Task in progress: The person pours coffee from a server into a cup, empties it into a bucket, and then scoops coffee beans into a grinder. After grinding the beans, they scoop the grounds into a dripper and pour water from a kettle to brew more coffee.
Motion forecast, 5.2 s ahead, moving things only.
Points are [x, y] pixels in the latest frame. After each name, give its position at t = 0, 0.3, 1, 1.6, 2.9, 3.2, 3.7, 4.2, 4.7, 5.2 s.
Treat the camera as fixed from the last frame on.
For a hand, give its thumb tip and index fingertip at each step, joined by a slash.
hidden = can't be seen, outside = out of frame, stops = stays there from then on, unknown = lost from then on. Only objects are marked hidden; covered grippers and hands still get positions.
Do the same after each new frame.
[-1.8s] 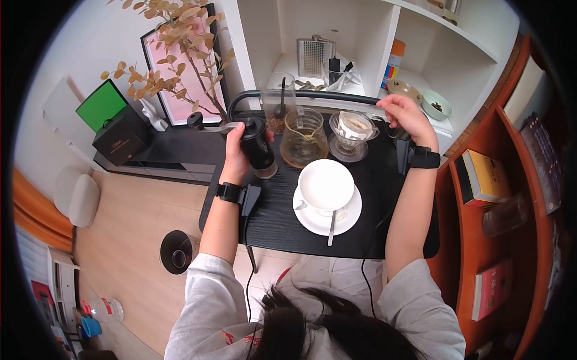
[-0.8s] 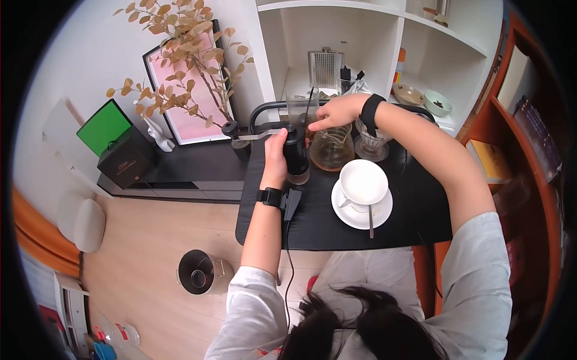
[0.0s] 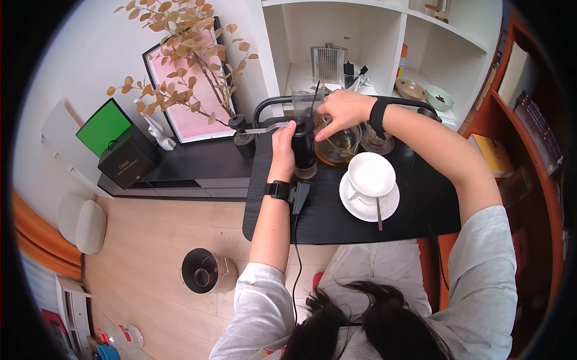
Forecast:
glass coffee server: [337, 140] [339, 140] [339, 133] [339, 130] [341, 127] stops
right hand: [321, 139]/[336, 116] [323, 140]/[341, 115] [334, 136]/[347, 115] [338, 139]/[351, 117] [345, 140]/[358, 123] stops

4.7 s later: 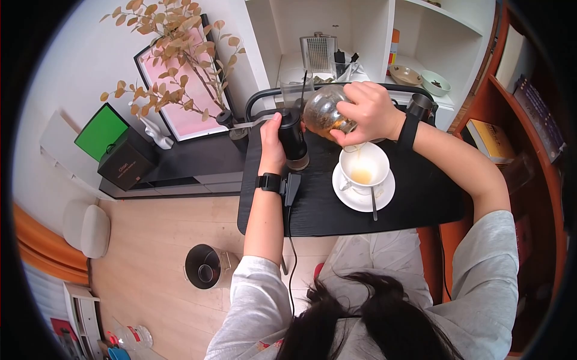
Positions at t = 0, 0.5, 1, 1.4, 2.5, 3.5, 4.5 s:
glass coffee server: [330, 115] [330, 115] [326, 122] [328, 130] stops
clear dripper with paper filter: hidden hidden hidden hidden hidden [372, 109] [377, 96]
right hand: [338, 130]/[349, 110] [337, 129]/[349, 111] [321, 121]/[334, 103] [311, 120]/[323, 106] [299, 104]/[314, 103] [374, 118]/[367, 88] [379, 108]/[375, 74]

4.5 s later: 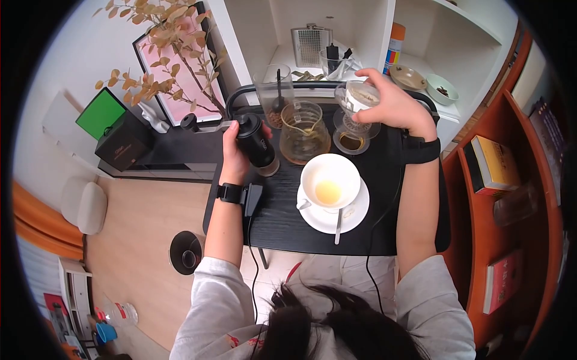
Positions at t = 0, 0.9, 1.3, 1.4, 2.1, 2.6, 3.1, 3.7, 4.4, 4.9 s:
clear dripper with paper filter: [360, 101] [305, 89] stops
black grinder lid with crank handle: [247, 123] [247, 123] [247, 123] [247, 124] [247, 123] [248, 124] [247, 124] [251, 123] [256, 131] [257, 130]
right hand: [356, 118]/[360, 75] [292, 110]/[316, 63] [288, 109]/[314, 57] [287, 109]/[314, 56] [292, 113]/[314, 56] [355, 84]/[360, 56] [390, 77]/[391, 60] [400, 74]/[397, 60] [401, 75]/[399, 63] [410, 76]/[408, 63]

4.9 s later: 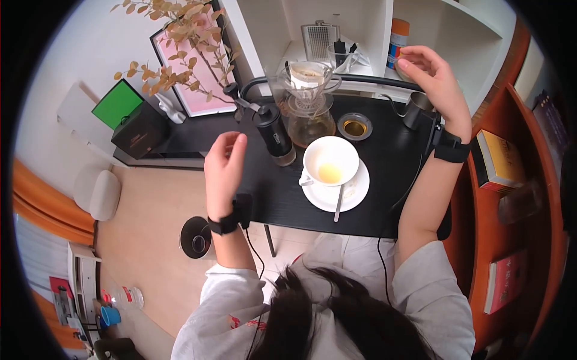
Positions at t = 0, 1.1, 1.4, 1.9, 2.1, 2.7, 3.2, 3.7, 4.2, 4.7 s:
white coffee cup: [330, 161] [335, 163] [336, 163] [326, 161] [306, 173] [159, 221] [145, 233] [142, 228] [142, 233] [193, 233]
left hand: [242, 137]/[241, 136] [312, 177]/[317, 188] [311, 175]/[316, 189] [301, 180]/[308, 193] [275, 188]/[282, 201] [151, 236]/[162, 240] [144, 233]/[150, 239] [152, 228]/[150, 231] [143, 236]/[148, 242] [210, 220]/[205, 229]
right hand: [400, 64]/[400, 53] [404, 63]/[402, 55] [404, 64]/[402, 55] [404, 62]/[402, 56] [405, 63]/[402, 55] [416, 62]/[412, 52] [415, 63]/[414, 56] [415, 64]/[413, 56] [419, 64]/[415, 56] [431, 65]/[426, 57]

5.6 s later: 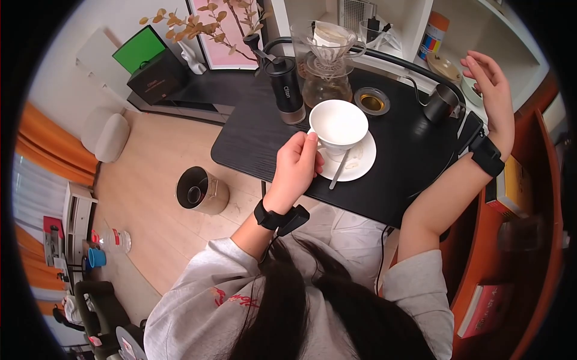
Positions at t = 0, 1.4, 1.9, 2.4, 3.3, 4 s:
black coffee grinder body: [288, 93] [293, 86] [289, 115] [281, 127] [247, 120] [253, 121]
black grinder lid with crank handle: [280, 66] [296, 72] [297, 104] [286, 116] [301, 119] [445, 92]
left hand: [313, 134]/[318, 150] [302, 97]/[291, 78] [295, 121]/[289, 97] [288, 134]/[279, 111] [262, 128]/[247, 112] [265, 129]/[249, 114]
right hand: [469, 59]/[466, 53] [431, 46]/[435, 41] [310, 110]/[309, 96] [294, 121]/[291, 107] [308, 127]/[305, 112] [443, 88]/[443, 84]

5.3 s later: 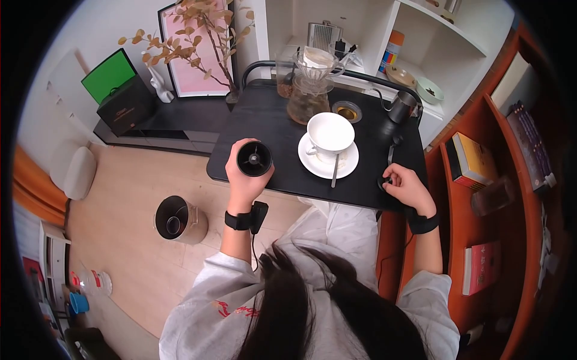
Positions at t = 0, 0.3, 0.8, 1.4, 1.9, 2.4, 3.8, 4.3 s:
black coffee grinder body: [254, 159] [238, 112] [239, 81] [241, 84] [242, 84] [241, 83] [252, 85] [250, 87]
black grinder lid with crank handle: [386, 183] [385, 181] [377, 175] stops
black long-handled coffee scoop: [292, 70] [292, 70] [292, 70] [292, 69] [292, 71] [293, 64] [274, 79] [269, 78]
left hand: [270, 161]/[256, 141] [262, 123]/[251, 100] [254, 85]/[245, 75] [253, 89]/[243, 82] [253, 89]/[244, 82] [253, 89]/[244, 81] [260, 91]/[252, 81] [261, 92]/[252, 80]
right hand: [386, 186]/[388, 179] [386, 185]/[388, 177] [396, 99]/[396, 97] [291, 44]/[306, 44] [293, 47]/[301, 45] [295, 45]/[294, 43] [313, 70]/[316, 66] [292, 68]/[306, 78]

